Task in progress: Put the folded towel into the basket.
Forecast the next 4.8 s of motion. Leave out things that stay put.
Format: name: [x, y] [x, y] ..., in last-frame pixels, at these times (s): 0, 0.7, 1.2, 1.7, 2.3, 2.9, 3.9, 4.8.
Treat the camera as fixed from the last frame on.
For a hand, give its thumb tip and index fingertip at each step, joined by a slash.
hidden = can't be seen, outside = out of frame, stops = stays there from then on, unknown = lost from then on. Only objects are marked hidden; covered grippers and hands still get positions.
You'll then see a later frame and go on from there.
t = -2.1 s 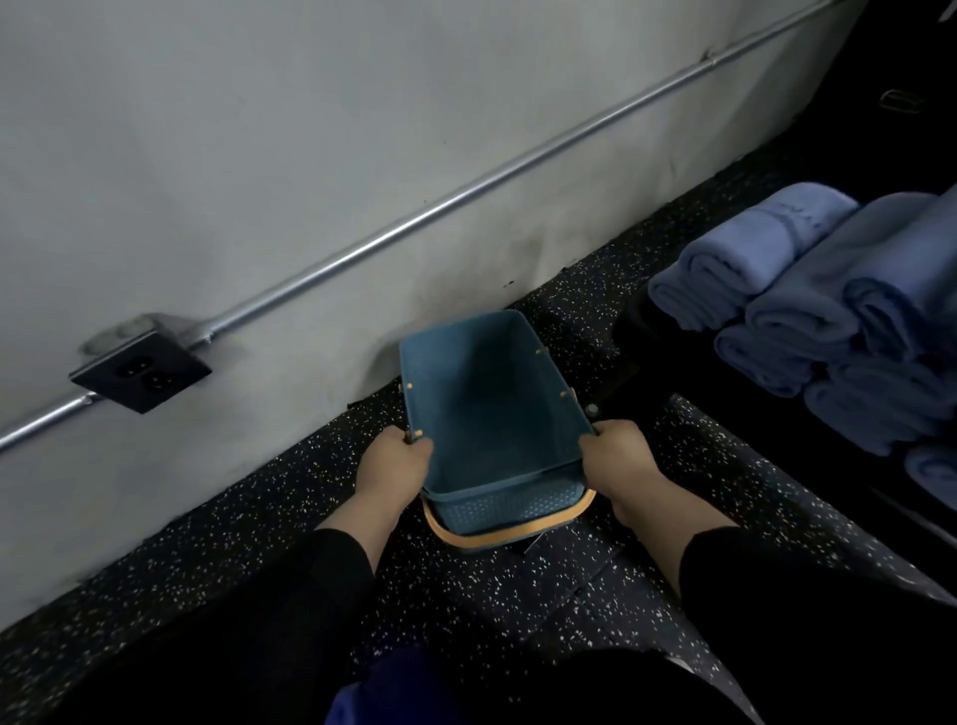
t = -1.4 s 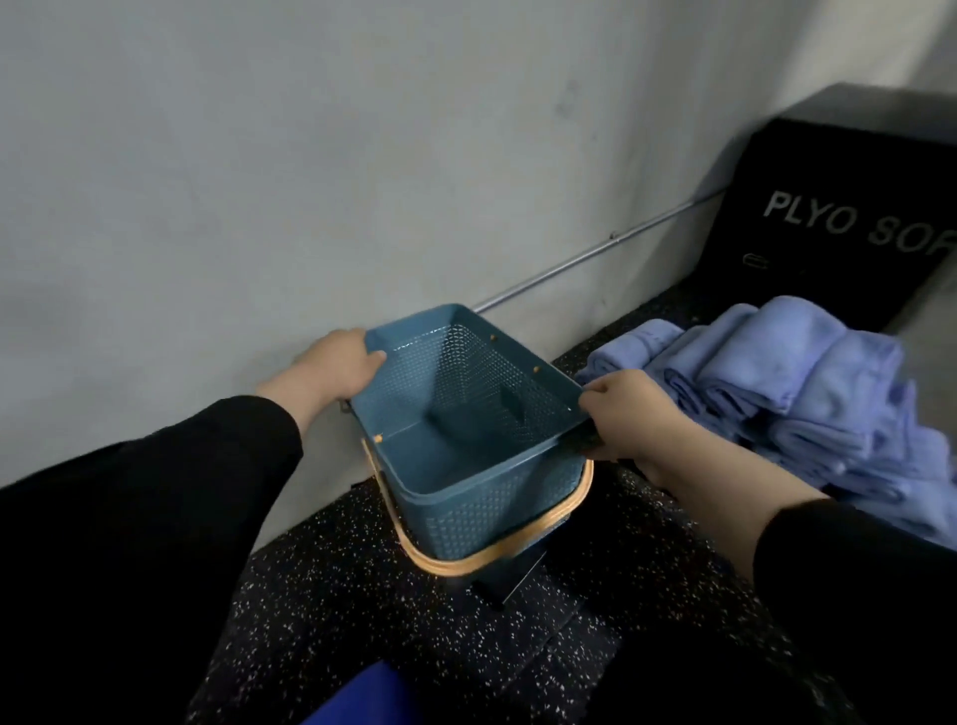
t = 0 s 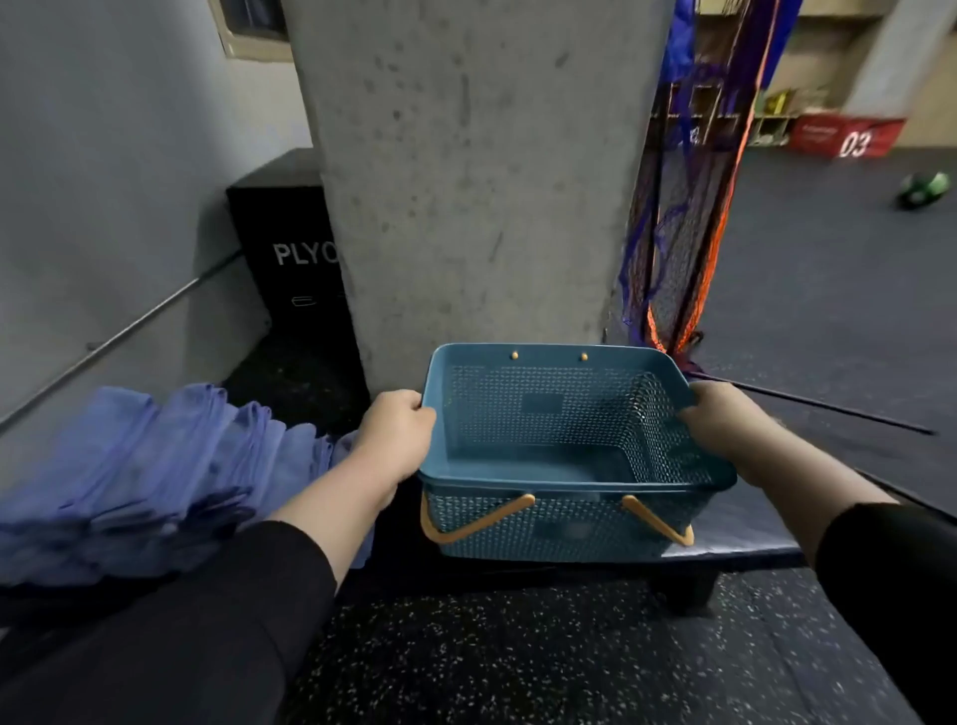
teal basket with orange handles: [565, 448] [526, 434] stops
folded blue towel: [172, 448] [172, 448] [172, 448] [171, 434] [140, 404] [459, 329] [476, 453] hidden
left hand: [423, 412]/[425, 435] [288, 410]/[301, 404] outside/[6, 434] [85, 463]/[106, 470] [109, 413]/[134, 410] [331, 385]/[342, 374] [426, 411]/[431, 397] [187, 447]/[204, 434]
right hand: [681, 416]/[670, 416] [432, 335]/[433, 324] [134, 424]/[169, 407] [150, 447]/[196, 436] [158, 398]/[152, 382] [455, 299]/[464, 306] [462, 454]/[483, 457] [277, 418]/[298, 434]

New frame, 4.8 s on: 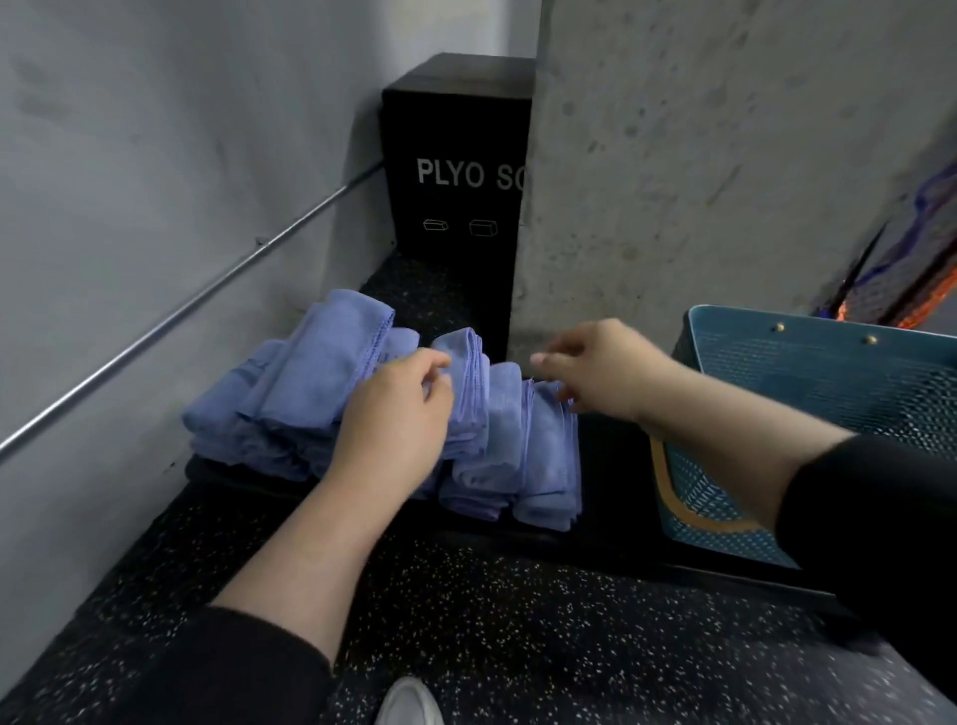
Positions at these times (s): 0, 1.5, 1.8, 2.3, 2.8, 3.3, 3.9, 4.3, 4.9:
folded blue towel: [550, 453] [632, 333] [782, 302] [791, 423] [765, 456] [766, 431] stops
folded blue towel: [464, 389] [464, 389] [464, 389] [464, 389] [464, 389] [464, 389] [464, 389] [434, 406] [440, 389]
folded blue towel: [321, 359] [321, 359] [321, 359] [321, 359] [321, 359] [321, 359] [321, 359] [343, 357] [358, 357]
left hand: [442, 374]/[451, 361] [580, 344]/[599, 364] [654, 347]/[672, 335] [705, 360]/[681, 335] [721, 369]/[697, 351] [695, 358]/[680, 345] [356, 328]/[361, 330] [326, 369]/[299, 352] [329, 362]/[310, 336]
right hand: [531, 358]/[546, 380] [633, 328]/[620, 332] [795, 296]/[780, 306] [802, 437]/[816, 443] [778, 464]/[814, 480] [762, 385]/[783, 401] [475, 347]/[474, 359] [404, 351]/[407, 360] [427, 384]/[452, 385]

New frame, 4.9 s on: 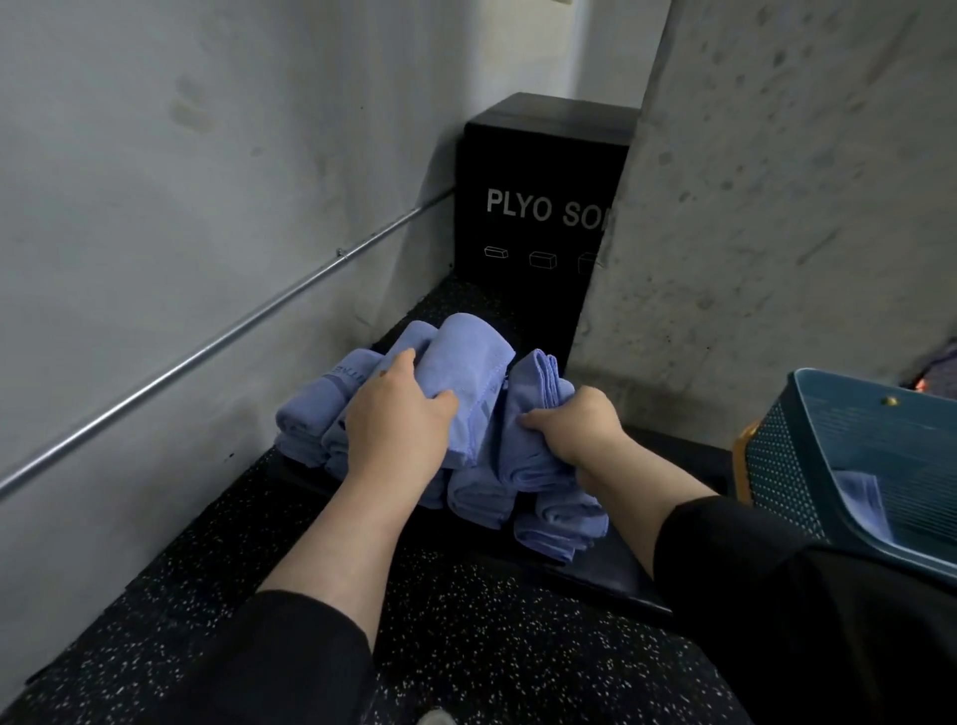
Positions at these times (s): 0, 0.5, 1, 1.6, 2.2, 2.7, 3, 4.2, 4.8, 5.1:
folded blue towel: [534, 422] [794, 335] outside [806, 489] [836, 480] stops
folded blue towel: [461, 381] [551, 334] [806, 384] [791, 395] [947, 406] [928, 514] [889, 515] [899, 511] stops
folded blue towel: [576, 508] [576, 508] [576, 508] [576, 508] [576, 508] [576, 508] [576, 508] [575, 461] [599, 459] [622, 444]
left hand: [437, 383]/[418, 355] [550, 323]/[570, 342] [823, 388]/[791, 369] [803, 394]/[770, 377] [919, 396]/[889, 363] [867, 453]/[881, 440] [877, 456]/[893, 431] [499, 405]/[530, 401] [515, 399]/[540, 394] [570, 422]/[567, 414]
right hand: [521, 415]/[545, 420] [797, 331]/[781, 326] outside [810, 512]/[815, 520] [956, 380]/[896, 397] [923, 508]/[930, 519] [871, 504]/[868, 513] [562, 448]/[588, 470] [605, 449]/[601, 460] [638, 438]/[619, 450]

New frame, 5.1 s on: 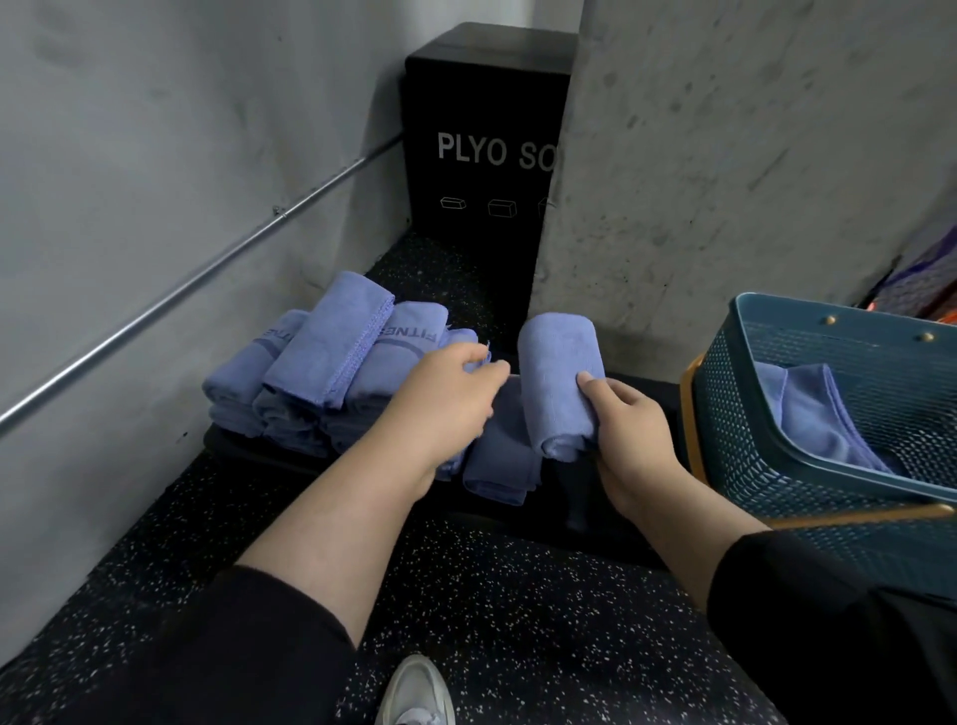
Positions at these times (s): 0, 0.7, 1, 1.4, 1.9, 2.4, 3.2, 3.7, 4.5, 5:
folded blue towel: [562, 383] [730, 362] outside [935, 444] [898, 471] hidden hidden hidden hidden outside
folded blue towel: [504, 448] [504, 448] [504, 448] [504, 448] [504, 448] [504, 448] [513, 426] [677, 390] [945, 445] [949, 455]
left hand: [502, 363]/[502, 356] [706, 304]/[695, 327] [798, 325]/[806, 336] [817, 396]/[796, 365] [802, 387]/[783, 332] [518, 302]/[549, 290] [480, 474]/[485, 490] [630, 363]/[628, 373] [863, 397]/[817, 386] [850, 402]/[814, 388]
right hand: [579, 376]/[562, 390] [731, 360]/[713, 342] outside [934, 454]/[937, 455] [896, 447]/[904, 465] [795, 229]/[773, 236] [500, 423]/[521, 435] [681, 388]/[669, 374] outside [953, 410]/outside

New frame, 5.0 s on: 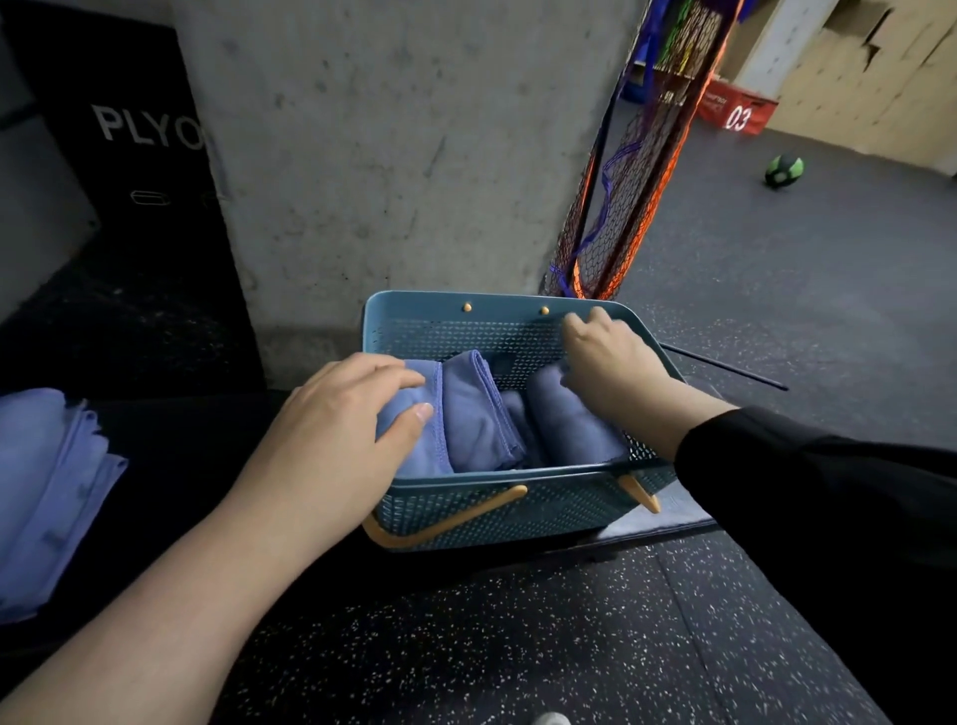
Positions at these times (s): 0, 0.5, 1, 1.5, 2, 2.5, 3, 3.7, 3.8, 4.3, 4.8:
folded blue towel with FITNESS print: outside outside outside outside outside [153, 329] [574, 316] [536, 419] stops
folded blue towel: outside outside outside outside outside outside [306, 310] [378, 309] [375, 304] [492, 320] [591, 388]
left hand: [426, 408]/[421, 390] [398, 396]/[405, 371] outside outside outside outside [314, 303]/[319, 293] [388, 311]/[383, 302] [387, 301]/[382, 295] [470, 314]/[492, 297] [440, 375]/[435, 340]
right hand: [573, 370]/[577, 341] [537, 315]/[539, 336] [44, 318]/[60, 358] outside outside [102, 296]/[94, 296] [573, 298]/[578, 272] [540, 423]/[555, 420] [555, 402]/[572, 407] [509, 303]/[493, 303] [596, 371]/[595, 373]

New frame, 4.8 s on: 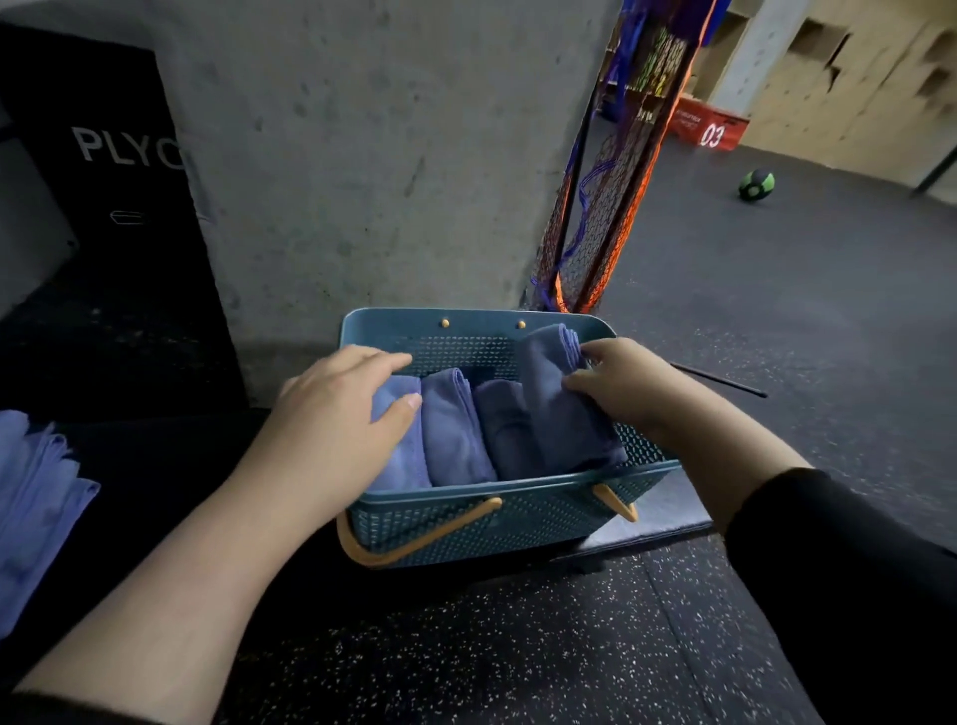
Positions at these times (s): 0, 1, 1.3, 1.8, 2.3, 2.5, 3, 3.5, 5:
folded blue towel: [565, 399] [574, 421] [573, 427] [559, 449] stops
folded blue towel: outside outside outside outside outside outside outside [26, 537] [488, 337]
folded blue towel with FITNESS print: [6, 603] [6, 603] [6, 603] [6, 603] [6, 603] [6, 603] [6, 603] [95, 627] [209, 400]
left hand: [414, 391]/[410, 356] [409, 399]/[405, 356] [408, 399]/[403, 359] [354, 392]/[354, 352] outside outside outside outside [156, 335]/[192, 360]
right hand: [570, 383]/[570, 385] [588, 455]/[559, 401] [597, 462]/[562, 403] [536, 366]/[529, 345] outside outside outside outside/[53, 539] [479, 285]/[469, 306]

